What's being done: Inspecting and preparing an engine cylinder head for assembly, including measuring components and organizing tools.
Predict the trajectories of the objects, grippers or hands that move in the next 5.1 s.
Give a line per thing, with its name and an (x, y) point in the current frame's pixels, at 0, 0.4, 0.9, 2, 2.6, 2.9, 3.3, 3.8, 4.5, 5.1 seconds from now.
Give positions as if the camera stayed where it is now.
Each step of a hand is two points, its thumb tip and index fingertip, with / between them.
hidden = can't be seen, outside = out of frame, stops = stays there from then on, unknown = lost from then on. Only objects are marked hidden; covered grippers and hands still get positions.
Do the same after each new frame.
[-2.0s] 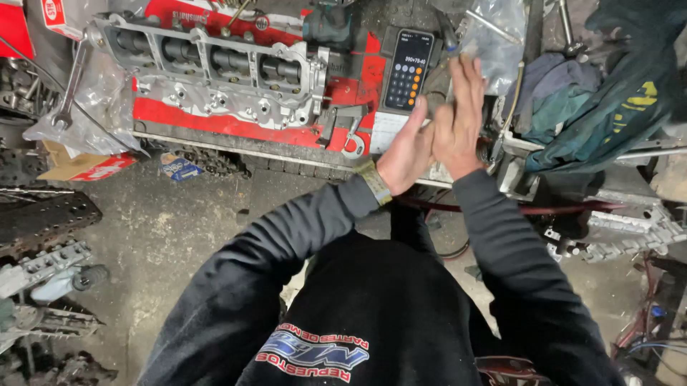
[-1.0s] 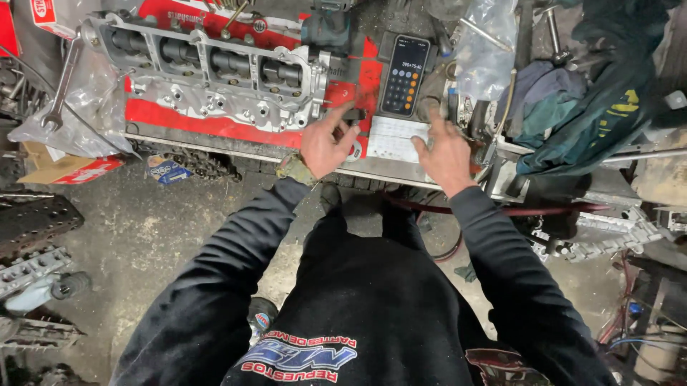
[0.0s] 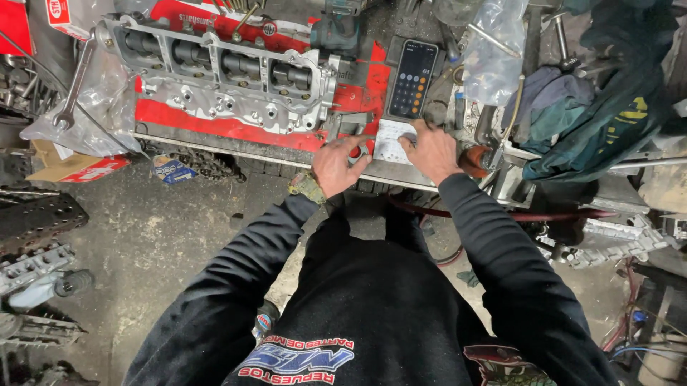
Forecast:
black smartphone: (412, 80) (412, 80) (412, 80) (412, 80) (415, 77) (416, 79) (429, 68) (440, 114) (437, 145) (472, 172)
left hand: (369, 160)/(369, 139) (367, 149)/(365, 128) (362, 95)/(337, 40) (360, 90)/(335, 47) (358, 91)/(336, 51) (359, 94)/(337, 55) (362, 92)/(339, 55) (380, 114)/(369, 67) (407, 105)/(425, 120) (424, 138)/(427, 124)
right hand: (404, 141)/(413, 126) (411, 132)/(414, 107) (409, 115)/(436, 77) (444, 79)/(451, 65) (402, 79)/(438, 82) (403, 80)/(439, 79) (416, 74)/(452, 63) (445, 114)/(456, 103) (466, 135)/(422, 131) (482, 179)/(455, 163)

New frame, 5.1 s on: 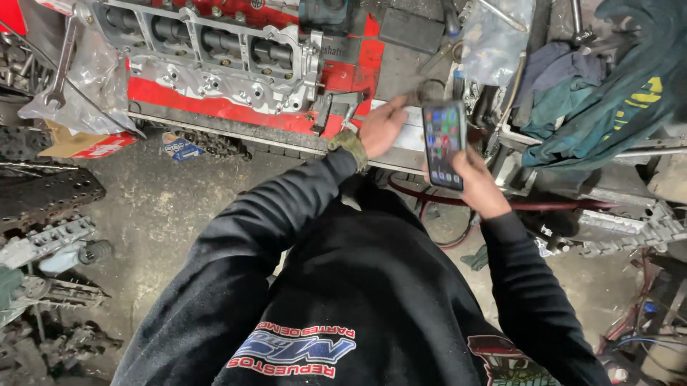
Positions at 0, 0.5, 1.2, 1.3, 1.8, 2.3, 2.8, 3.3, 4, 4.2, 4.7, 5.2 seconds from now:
left hand: (409, 112)/(414, 98) (395, 172)/(400, 166) (403, 204)/(407, 199) (390, 196)/(395, 189) (397, 110)/(434, 132) (331, 58)/(367, 47) (164, 22)/outside (216, 58)/outside (229, 64)/(182, 2) stops
right hand: (463, 154)/(440, 139) (461, 300)/(449, 283) (466, 287)/(448, 264) (444, 266)/(453, 244) (364, 192)/(385, 124) (296, 175)/(313, 57) (391, 40)/(382, 30) (405, 136)/(420, 116) (397, 128)/(407, 118) (374, 139)/(386, 115) (368, 139)/(384, 112) (366, 139)/(384, 113)

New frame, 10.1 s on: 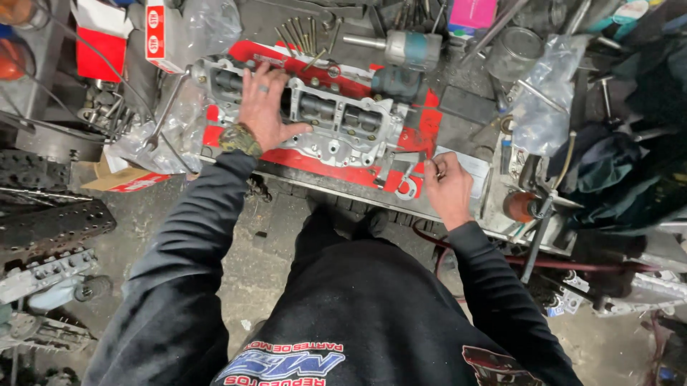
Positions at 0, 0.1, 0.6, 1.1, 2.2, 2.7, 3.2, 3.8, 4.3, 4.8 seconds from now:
silver micrometer: (407, 182) (407, 182) (407, 182) (407, 182) (407, 182) (407, 182) (407, 182) (421, 186) (441, 161) (429, 181)
left hand: (311, 129)/(287, 74) (308, 131)/(286, 77) (282, 89)/(269, 75) (289, 125)/(276, 71) (282, 217)/(277, 185) (225, 114)/(276, 122) (243, 121)/(264, 120) (353, 158)/(359, 147) (453, 151)/(468, 143) (440, 164)/(445, 165)
right hand: (430, 164)/(436, 167) (411, 157)/(417, 163) (316, 118)/(337, 78) (317, 132)/(334, 87) (259, 157)/(215, 111) (175, 168)/(211, 93) (415, 151)/(416, 151) (418, 160)/(428, 161) (443, 159)/(432, 159) (435, 181)/(417, 189)

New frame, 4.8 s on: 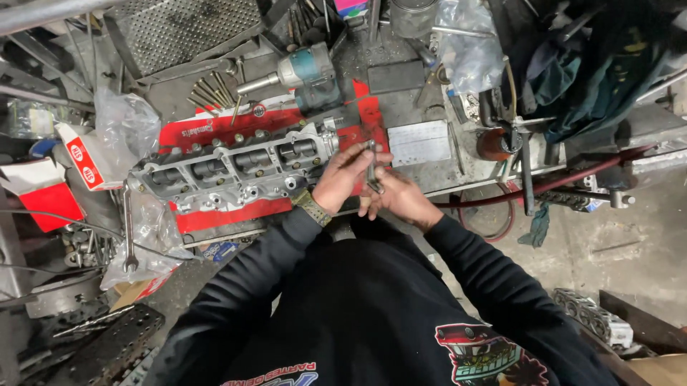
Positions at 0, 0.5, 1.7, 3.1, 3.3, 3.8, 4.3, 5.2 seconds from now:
gray-blue rag: (542, 59) (542, 59) (542, 59) (542, 59) (542, 59) (542, 59) (542, 59) outside
left hand: (373, 152)/(381, 148) (370, 169)/(372, 162) (360, 187)/(364, 173) (380, 182)/(383, 169) (382, 182)/(382, 171) (380, 173)/(379, 144) (345, 186)/(349, 177) (410, 163)/(413, 153)
right hand: (379, 168)/(368, 182) (367, 189)/(364, 191) (369, 204)/(371, 194) (380, 185)/(385, 165) (376, 187)/(385, 171) (381, 175)/(392, 173) (516, 88)/(512, 92) outside

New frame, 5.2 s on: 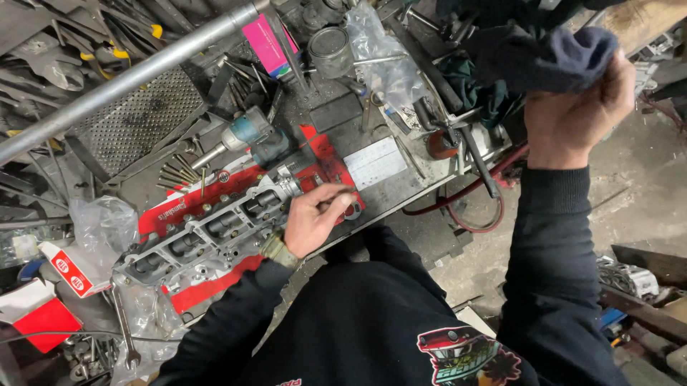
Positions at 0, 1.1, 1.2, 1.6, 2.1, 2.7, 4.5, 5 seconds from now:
gray-blue rag: (547, 59) (311, 178) (312, 184) (301, 197) (298, 206) (298, 210) hidden (325, 155)
round metal tin: (331, 51) (331, 51) (331, 51) (331, 51) (331, 51) (309, 57) hidden hidden
left hand: (348, 200)/(351, 190) (280, 166)/(296, 176) (275, 167)/(293, 178) (272, 185)/(290, 200) (270, 185)/(292, 206) (268, 213)/(293, 222) unknown
right hand: (619, 52)/(597, 46) (377, 145)/(378, 139) (390, 120)/(395, 123) (399, 108)/(396, 112) (328, 102)/(338, 95) (305, 78)/(312, 21) outside outside

